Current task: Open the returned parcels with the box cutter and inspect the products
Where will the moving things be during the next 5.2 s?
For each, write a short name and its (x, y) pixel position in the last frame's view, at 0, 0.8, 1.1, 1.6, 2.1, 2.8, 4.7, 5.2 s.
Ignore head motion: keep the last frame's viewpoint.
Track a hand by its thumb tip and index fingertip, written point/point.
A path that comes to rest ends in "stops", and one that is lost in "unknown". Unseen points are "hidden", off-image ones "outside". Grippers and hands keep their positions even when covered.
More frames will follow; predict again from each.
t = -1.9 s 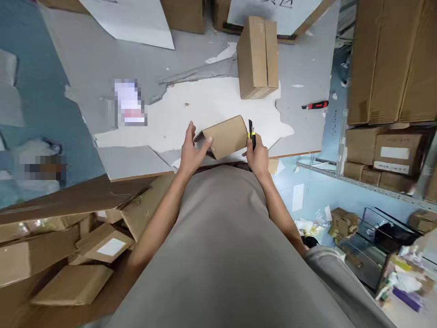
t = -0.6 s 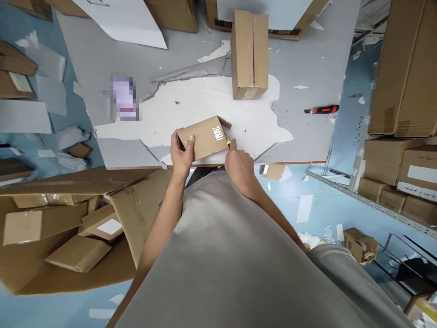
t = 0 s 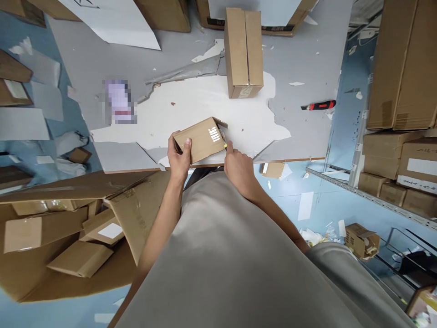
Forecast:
long cardboard parcel with notched flaps: (200, 139) (189, 143) (194, 143) (214, 128) (214, 128) (212, 134) (213, 121) (214, 121)
yellow and black box cutter: (225, 144) (225, 143) (208, 143) (249, 138) (239, 124) (222, 147) stops
green and pink product box: hidden (199, 136) (187, 139) (199, 125) (199, 125) (199, 125) (199, 125) (205, 123)
crumpled white and blue paper: hidden (202, 135) (189, 136) (200, 127) (200, 127) (200, 127) (200, 127) (212, 125)
left hand: (189, 139)/(182, 133) (162, 146)/(162, 134) (158, 144)/(166, 135) (183, 130)/(184, 127) (181, 130)/(184, 129) (197, 154)/(196, 143) (176, 130)/(178, 117) (197, 140)/(195, 131)
right hand: (230, 157)/(228, 144) (231, 131)/(229, 133) (230, 131)/(228, 134) (259, 136)/(257, 135) (250, 123)/(246, 121) (235, 120)/(235, 125) (250, 116)/(243, 123) (232, 137)/(233, 131)

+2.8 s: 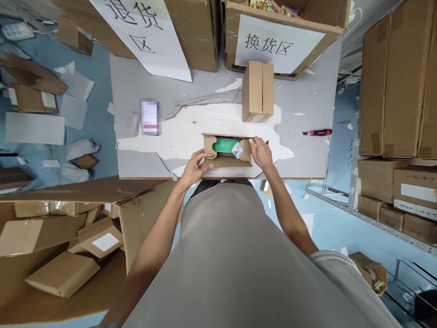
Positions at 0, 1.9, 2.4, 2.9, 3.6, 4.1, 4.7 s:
long cardboard parcel with notched flaps: (227, 149) (228, 139) (228, 138) (224, 152) (223, 148) (223, 151) (199, 124)
left hand: (214, 165)/(212, 156) (197, 144)/(199, 133) (213, 153)/(211, 147) (209, 159)/(206, 157) (206, 161)/(204, 153) (200, 154)/(199, 147) (186, 152)/(181, 140)
right hand: (249, 139)/(247, 143) (261, 137)/(254, 142) (243, 153)/(244, 148) (244, 157)/(241, 159) (245, 157)/(244, 161) (252, 151)/(254, 169) (230, 156)/(234, 144)

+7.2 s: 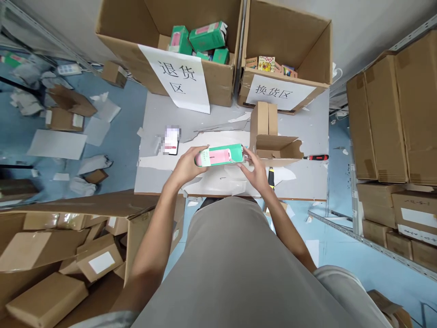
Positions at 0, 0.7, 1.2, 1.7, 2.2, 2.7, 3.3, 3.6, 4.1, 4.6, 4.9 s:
green and pink product box: (222, 155) (233, 149) (245, 158) (246, 157) (243, 162) (243, 166) (231, 176) (240, 167) (233, 169) (231, 170) (250, 159)
left hand: (209, 168)/(208, 146) (225, 169)/(216, 158) (240, 183)/(235, 171) (237, 179)/(231, 171) (240, 186)/(228, 173) (232, 180)/(230, 179) (228, 156)/(228, 163) (226, 169)/(227, 167) (223, 177)/(213, 168) (226, 159)/(221, 158) (227, 164)/(230, 165)
right hand: (238, 162)/(241, 145) (244, 131)/(243, 129) (250, 134)/(248, 133) (252, 137)/(250, 132) (250, 147)/(251, 142) (244, 155)/(250, 148) (224, 209)/(215, 215) (234, 183)/(232, 175) (250, 149)/(246, 155) (243, 162)/(238, 165) (270, 144)/(266, 144)

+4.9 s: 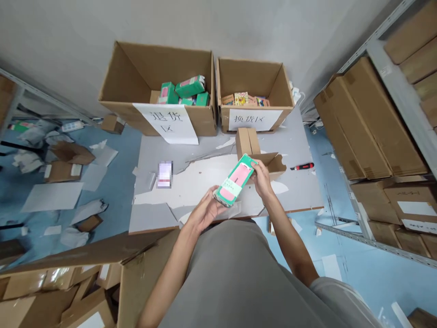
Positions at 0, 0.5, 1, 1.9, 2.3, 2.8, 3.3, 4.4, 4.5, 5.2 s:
long cardboard parcel with notched flaps: (271, 165) (271, 165) (271, 165) (271, 165) (271, 165) (271, 165) (271, 165) (261, 176) (263, 177) (312, 240)
green and pink product box: (236, 180) (221, 156) (188, 75) hidden hidden hidden hidden hidden hidden hidden
crumpled white and blue paper: (234, 173) (234, 173) (234, 173) (235, 171) (226, 189) (234, 195) (265, 153) (261, 176) (262, 177) (299, 230)
left hand: (215, 189)/(219, 188) (211, 165)/(213, 158) (174, 75)/(174, 78) (236, 179)/(238, 171) (229, 199)/(228, 189) (234, 201)/(236, 192) (261, 160)/(267, 151) (247, 190)/(243, 181) (248, 190)/(243, 181) (282, 237)/(284, 217)
right hand: (251, 163)/(249, 164) (232, 153)/(238, 141) (193, 97)/(204, 89) (240, 209)/(242, 194) (235, 208)/(236, 192) (241, 198)/(238, 197) (269, 158)/(266, 157) unknown

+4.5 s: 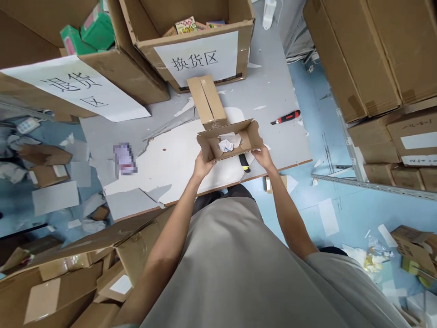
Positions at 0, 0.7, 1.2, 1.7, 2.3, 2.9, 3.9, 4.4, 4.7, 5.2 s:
long cardboard parcel with notched flaps: (230, 141) (288, 200) (313, 208) (305, 199) hidden hidden hidden hidden hidden hidden
crumpled white and blue paper: (229, 142) (275, 193) (306, 206) hidden hidden hidden hidden hidden hidden hidden
left hand: (218, 160)/(211, 151) (258, 202)/(261, 181) (287, 213)/(290, 200) (272, 203)/(270, 197) (213, 193)/(212, 187) (136, 227)/(146, 218) outside/(122, 316) outside unknown
right hand: (251, 152)/(250, 144) (289, 213)/(294, 203) (313, 223)/(315, 218) (302, 203)/(299, 202) (231, 182)/(230, 179) (162, 199)/(166, 197) (118, 274)/(121, 272) (108, 308)/(113, 303) (108, 318)/(110, 316) outside/(98, 312)

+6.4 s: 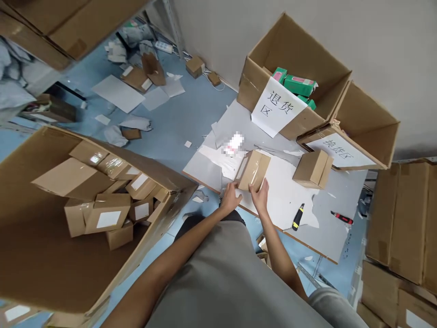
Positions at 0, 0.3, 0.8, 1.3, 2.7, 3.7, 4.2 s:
plain oblong cardboard parcel: (72, 179) (72, 179) (72, 179) (66, 183) (286, 186) (263, 196) (263, 196)
cardboard parcel with white label: (108, 214) (108, 214) (108, 214) (108, 214) (108, 214) (108, 214) (98, 216)
left hand: (240, 196)/(238, 184) (206, 190)/(204, 183) (102, 214)/(91, 210) (77, 192)/(59, 188) (270, 203)/(284, 196) (83, 249)/(81, 240) (74, 225)/(84, 224)
right hand: (250, 182)/(260, 174) (224, 180)/(230, 167) (98, 197)/(108, 179) (66, 182)/(87, 170) (271, 203)/(266, 205) (109, 223)/(115, 218) (88, 220)/(103, 206)

